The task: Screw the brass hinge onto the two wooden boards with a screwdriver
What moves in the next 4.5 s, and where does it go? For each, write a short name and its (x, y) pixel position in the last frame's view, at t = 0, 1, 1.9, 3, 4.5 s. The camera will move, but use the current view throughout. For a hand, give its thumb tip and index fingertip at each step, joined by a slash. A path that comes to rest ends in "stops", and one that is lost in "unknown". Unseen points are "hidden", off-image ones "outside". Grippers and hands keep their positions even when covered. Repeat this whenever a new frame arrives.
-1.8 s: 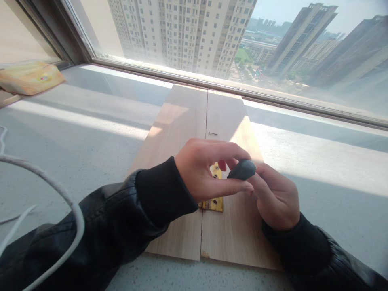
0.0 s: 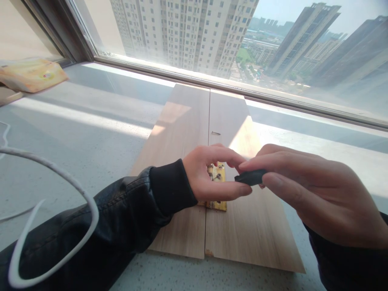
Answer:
left hand: (254, 194)/(254, 178) (250, 185)/(252, 175) (256, 188)/(261, 186) (254, 202)/(253, 185) (257, 183)/(237, 177)
right hand: (262, 178)/(244, 170) (254, 173)/(243, 161) (257, 179)/(239, 168) (249, 188)/(248, 176) (241, 167)/(253, 168)

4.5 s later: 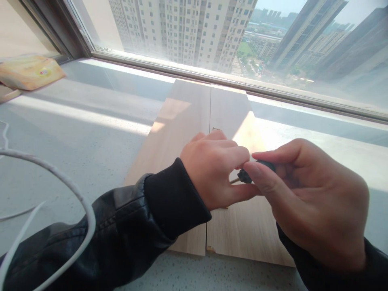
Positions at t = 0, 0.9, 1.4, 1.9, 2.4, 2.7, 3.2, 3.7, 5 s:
black-handled screwdriver: (253, 171) (251, 170) (254, 170) (257, 179) (254, 169) (258, 173) (253, 177) stops
left hand: (262, 181)/(240, 175) (265, 197)/(251, 172) (262, 183)/(242, 178) (260, 197)/(256, 186) (260, 182)/(243, 177) (261, 186)/(254, 186) (258, 196)/(252, 181) (253, 187)/(247, 183) (258, 193)/(258, 186)
right hand: (244, 165)/(258, 165) (258, 176)/(254, 163) (247, 175)/(268, 170) (255, 185)/(251, 176) (241, 169)/(263, 172) (243, 173)/(264, 177) unknown

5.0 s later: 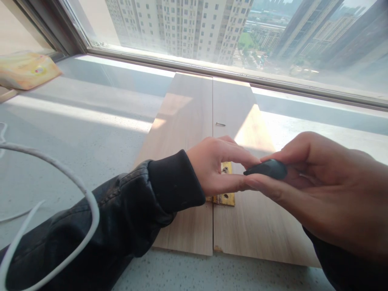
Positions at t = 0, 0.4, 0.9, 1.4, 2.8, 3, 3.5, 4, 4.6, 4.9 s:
black-handled screwdriver: (263, 170) (259, 170) (258, 174) (260, 164) (258, 170) (263, 176) (260, 169) (259, 161) (263, 176) (258, 164)
left hand: (267, 188)/(266, 181) (267, 189)/(255, 179) (260, 191)/(269, 192) (266, 180)/(250, 176) (274, 196)/(262, 182) (272, 200)/(264, 188) (265, 187)/(257, 177) (260, 177)/(247, 173) (260, 191)/(263, 193) (268, 186)/(248, 171)
right hand: (247, 177)/(272, 174) (256, 182)/(252, 161) (255, 183)/(261, 173) (250, 174)/(266, 169) (268, 184)/(252, 165) (269, 185)/(259, 172) (257, 172)/(277, 173) (247, 163)/(294, 184) (257, 186)/(261, 170) (246, 173)/(264, 165)

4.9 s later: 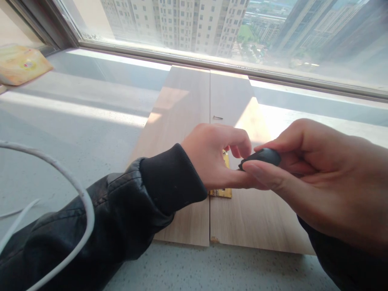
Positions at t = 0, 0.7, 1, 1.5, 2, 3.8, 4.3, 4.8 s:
black-handled screwdriver: (259, 158) (268, 170) (265, 169) (264, 171) (263, 150) (253, 152) (261, 156) (260, 165)
left hand: (270, 182)/(249, 166) (265, 183)/(268, 184) (273, 193)/(263, 173) (266, 192)/(270, 190) (265, 165)/(237, 165) (262, 165)/(239, 172) (262, 179)/(249, 180) (260, 177)/(241, 175)
right hand: (246, 168)/(265, 160) (270, 175)/(258, 162) (268, 181)/(256, 163) (251, 185)/(269, 175) (247, 155)/(271, 156) (252, 162)/(256, 142) unknown

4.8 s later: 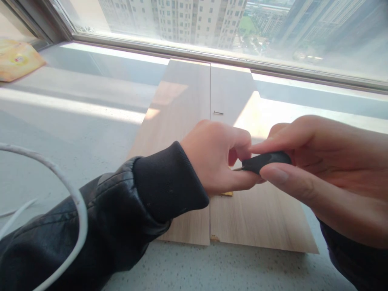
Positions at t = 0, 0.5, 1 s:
left hand: (262, 174)/(242, 172) (267, 178)/(249, 182) (270, 181)/(264, 177)
right hand: (259, 162)/(255, 154) (247, 168)/(258, 161) (275, 171)/(255, 155)

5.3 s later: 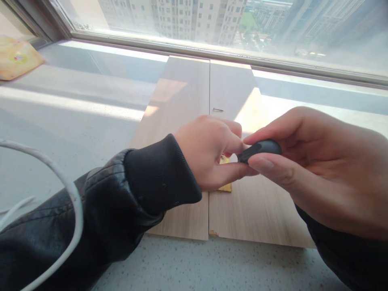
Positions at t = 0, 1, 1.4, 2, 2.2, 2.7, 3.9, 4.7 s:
black-handled screwdriver: (258, 150) (249, 166) (247, 157) (218, 121) (218, 118) (218, 120) (220, 121) (172, 90)
small metal screw: (218, 109) (218, 109) (222, 131) (231, 181) (229, 184) (226, 183) (220, 181) (226, 184)
left hand: (263, 163)/(240, 169) (257, 178)/(236, 174) (256, 174)/(236, 173) (235, 131)/(216, 145) (233, 129)/(216, 143) (235, 129)/(215, 145) (232, 131)/(214, 145) (185, 90)/(182, 119)
right hand: (248, 155)/(251, 148) (218, 107)/(221, 103) (252, 118)/(246, 111) (241, 184)/(233, 180) (240, 189)/(229, 182) (241, 192)/(225, 184) (234, 192)/(217, 181) (231, 189)/(228, 187)

